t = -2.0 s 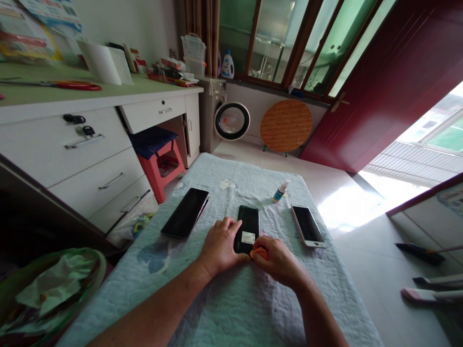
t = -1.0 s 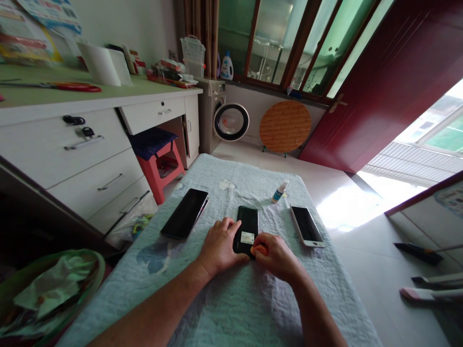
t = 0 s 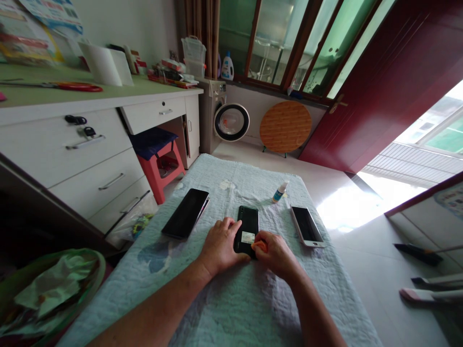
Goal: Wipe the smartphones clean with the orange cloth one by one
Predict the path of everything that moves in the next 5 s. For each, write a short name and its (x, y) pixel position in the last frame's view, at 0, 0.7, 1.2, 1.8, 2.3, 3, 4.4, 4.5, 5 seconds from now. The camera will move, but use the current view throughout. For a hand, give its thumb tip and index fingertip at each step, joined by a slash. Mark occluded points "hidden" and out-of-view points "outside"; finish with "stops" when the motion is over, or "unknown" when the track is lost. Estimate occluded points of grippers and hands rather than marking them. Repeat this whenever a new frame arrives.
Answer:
orange cloth: (259, 246) (260, 243) (260, 239) (262, 234) (257, 246) (259, 229) hidden hidden hidden
left hand: (248, 259)/(242, 224) (248, 260)/(243, 223) (248, 259)/(243, 224) (248, 260)/(243, 225) (250, 260)/(242, 224) (248, 259)/(243, 224) (243, 256)/(244, 223) (241, 258)/(244, 223) (237, 259)/(244, 223)
right hand: (258, 246)/(256, 249) (258, 245)/(256, 246) (258, 240)/(256, 242) (259, 233)/(257, 235) (256, 245)/(251, 250) (256, 227)/(253, 229) (236, 246)/(231, 252) (235, 249)/(231, 257) (260, 253)/(250, 262)

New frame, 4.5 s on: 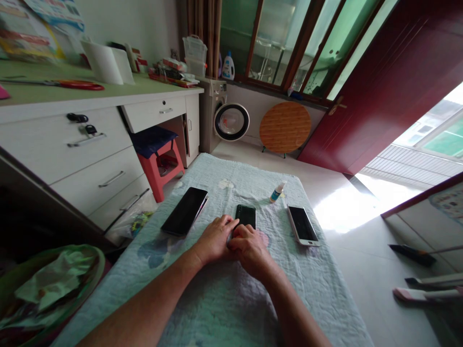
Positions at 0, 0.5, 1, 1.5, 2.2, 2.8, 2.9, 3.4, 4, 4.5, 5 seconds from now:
orange cloth: hidden hidden (243, 240) hidden hidden (252, 260) (253, 259) (242, 255) (252, 256) (256, 239) (249, 245)
left hand: (238, 255)/(241, 222) (234, 256)/(241, 221) (235, 255)/(242, 222) (234, 257)/(241, 222) (233, 261)/(240, 222) (234, 254)/(241, 222) (234, 254)/(241, 222) (235, 239)/(240, 221) stops
right hand: (232, 247)/(228, 254) (256, 250)/(246, 259) (246, 241)/(237, 244) (247, 254)/(242, 259) (232, 254)/(230, 259) (255, 261)/(249, 261) (255, 260)/(250, 259) (244, 255)/(241, 257) (255, 255)/(253, 256) (255, 239)/(256, 244) (250, 244)/(245, 250)

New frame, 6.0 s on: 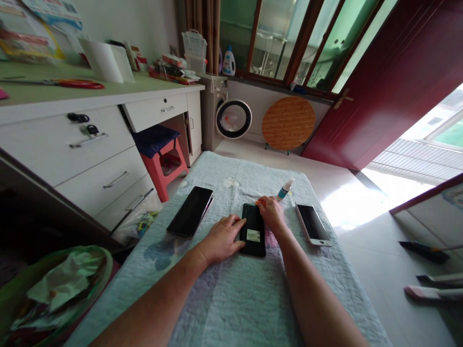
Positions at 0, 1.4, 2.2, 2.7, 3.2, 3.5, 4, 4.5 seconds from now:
orange cloth: (260, 203) (270, 222) (250, 201) (249, 203) (260, 204) (254, 202) (244, 205) (255, 202)
left hand: (244, 244)/(247, 221) (248, 252)/(249, 221) (246, 257)/(248, 221) stops
right hand: (259, 203)/(257, 204) (262, 218)/(261, 220) (252, 204)/(246, 203) (251, 204)/(246, 203) (263, 205)/(257, 204) (258, 204)/(251, 202) (247, 205)/(241, 202) (258, 204)/(252, 201)

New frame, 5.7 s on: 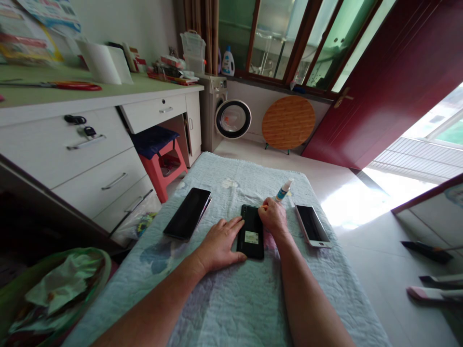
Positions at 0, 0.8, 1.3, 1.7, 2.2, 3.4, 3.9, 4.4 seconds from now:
orange cloth: (264, 207) (242, 205) (246, 214) (250, 222) (255, 233) (245, 215) (254, 210) (255, 223)
left hand: (244, 259)/(246, 221) (245, 259)/(247, 222) (246, 260)/(239, 207) (243, 261)/(244, 213) (246, 262)/(246, 224) (246, 259)/(245, 215) (246, 260)/(244, 221) (248, 261)/(245, 221)
right hand: (263, 208)/(262, 208) (245, 206)/(238, 208) (242, 220)/(236, 227) (241, 245)/(234, 255) (258, 233)/(248, 235) (246, 228)/(238, 219) (253, 220)/(247, 209) (257, 233)/(249, 229)

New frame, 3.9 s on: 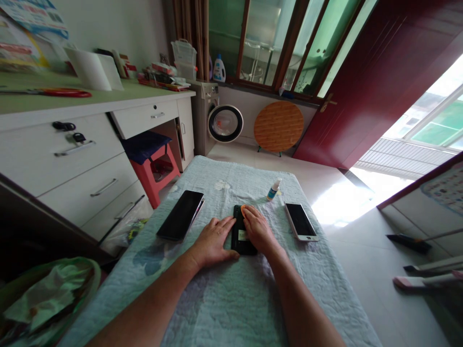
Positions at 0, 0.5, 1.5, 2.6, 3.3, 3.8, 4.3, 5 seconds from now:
orange cloth: (245, 209) (246, 221) (240, 239) (239, 236) (239, 238) (255, 229) (290, 216) (270, 222)
right hand: (244, 219)/(239, 209) (249, 231)/(241, 227) (239, 242)/(239, 245) (237, 240)/(237, 241) (238, 240)/(238, 242) (253, 228)/(251, 231) (285, 211)/(288, 215) (266, 221)/(267, 218)

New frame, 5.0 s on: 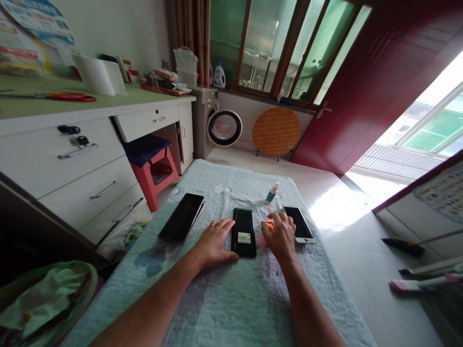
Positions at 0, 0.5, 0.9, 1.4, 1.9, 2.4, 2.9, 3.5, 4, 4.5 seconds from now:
black smartphone with white sticker: (244, 232) (242, 232) (240, 227) (231, 226) (235, 221) (237, 223) (243, 221) (243, 221) (241, 222) (238, 224)
left hand: (238, 257)/(237, 223) (236, 234)/(238, 221) (239, 228)/(240, 220) (228, 225)/(232, 219) (232, 226)/(232, 212) (239, 227)/(241, 216) (228, 221)/(233, 217) (227, 221)/(230, 216) (226, 219)/(228, 211) (224, 213)/(229, 210)
right hand: (265, 223)/(266, 221) (252, 231)/(250, 224) (248, 228)/(248, 215) (234, 235)/(234, 223) (232, 235)/(247, 212) (229, 241)/(248, 214) (241, 237)/(254, 212) (244, 237)/(253, 212) (241, 238)/(250, 214) (233, 242)/(247, 216)

